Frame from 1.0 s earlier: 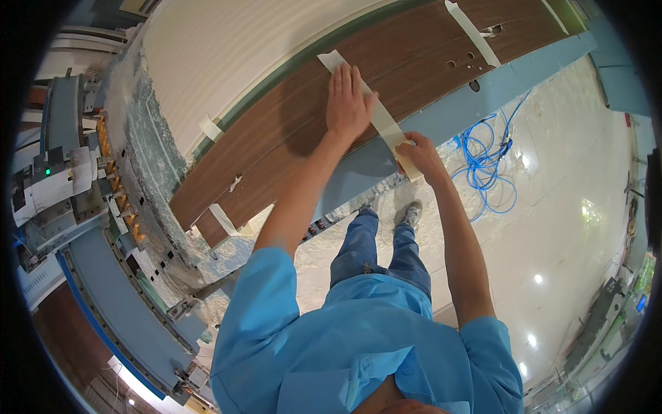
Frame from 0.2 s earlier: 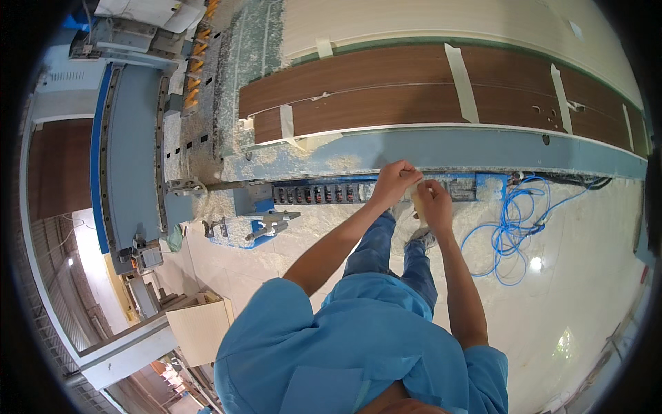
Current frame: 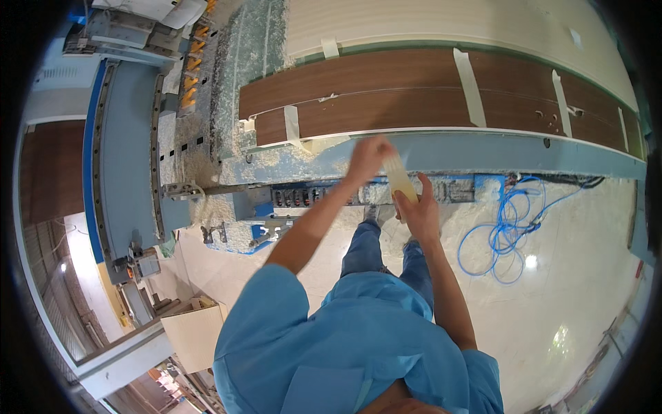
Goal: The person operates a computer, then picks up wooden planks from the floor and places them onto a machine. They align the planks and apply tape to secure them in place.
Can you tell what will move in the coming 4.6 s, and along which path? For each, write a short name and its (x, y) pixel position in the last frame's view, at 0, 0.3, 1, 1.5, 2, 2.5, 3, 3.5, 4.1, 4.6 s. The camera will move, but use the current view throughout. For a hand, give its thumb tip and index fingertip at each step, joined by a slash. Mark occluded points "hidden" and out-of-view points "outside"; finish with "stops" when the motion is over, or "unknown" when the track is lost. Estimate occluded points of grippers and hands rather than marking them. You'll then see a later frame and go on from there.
roll of masking tape: (404, 199) (364, 185) (361, 180) (355, 182) (383, 214) (392, 249) (412, 197) (417, 116) (416, 115) (413, 110)
short crumpled masking tape strip: (292, 124) (292, 124) (292, 124) (292, 124) (294, 124) (294, 116) (290, 122) (295, 114) (304, 159) (269, 116)
long masking tape strip: (395, 171) (349, 118) (349, 110) (344, 95) stops
left hand: (392, 152)/(388, 150) (349, 74)/(345, 70) (348, 77)/(340, 55) (372, 134)/(363, 97) (308, 147)/(287, 145) (304, 133)/(302, 137) (303, 134)/(306, 143) (308, 125)/(304, 133) (306, 177)/(307, 175) (254, 120)/(258, 124)
right hand: (400, 193)/(420, 177) (358, 177)/(377, 165) (360, 163)/(361, 166) (368, 154)/(359, 160) (381, 199)/(381, 204) (393, 234)/(395, 237) (409, 188)/(417, 185) (390, 132)/(397, 107) (390, 131)/(398, 108) (385, 121)/(393, 100)

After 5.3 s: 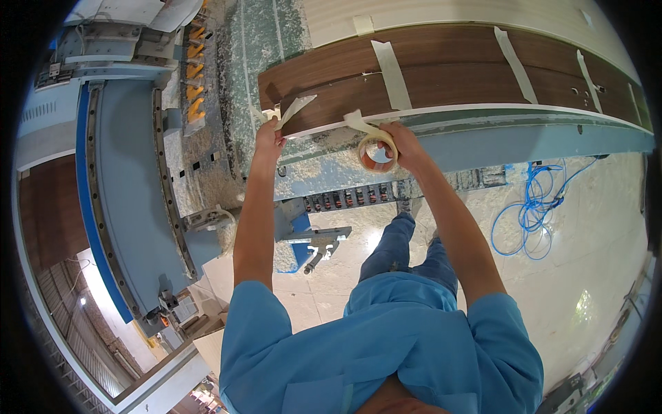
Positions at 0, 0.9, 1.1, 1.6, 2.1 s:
roll of masking tape: (379, 152) (390, 234) (418, 236) (461, 174) (412, 162)
taped pair of brown wooden planks: (471, 65) (473, 65) (474, 67) (477, 69) (476, 78)
short crumpled masking tape strip: (294, 109) (306, 114) (304, 116) (270, 82) (270, 96)
left hand: (274, 115)/(278, 118) (286, 119)/(287, 123) (282, 119)/(284, 125) (257, 91)/(265, 99) (261, 108)/(265, 117)
right hand: (383, 125)/(377, 132) (372, 217)/(378, 217) (411, 214)/(413, 215) (456, 160)/(460, 132) (404, 150)/(411, 119)

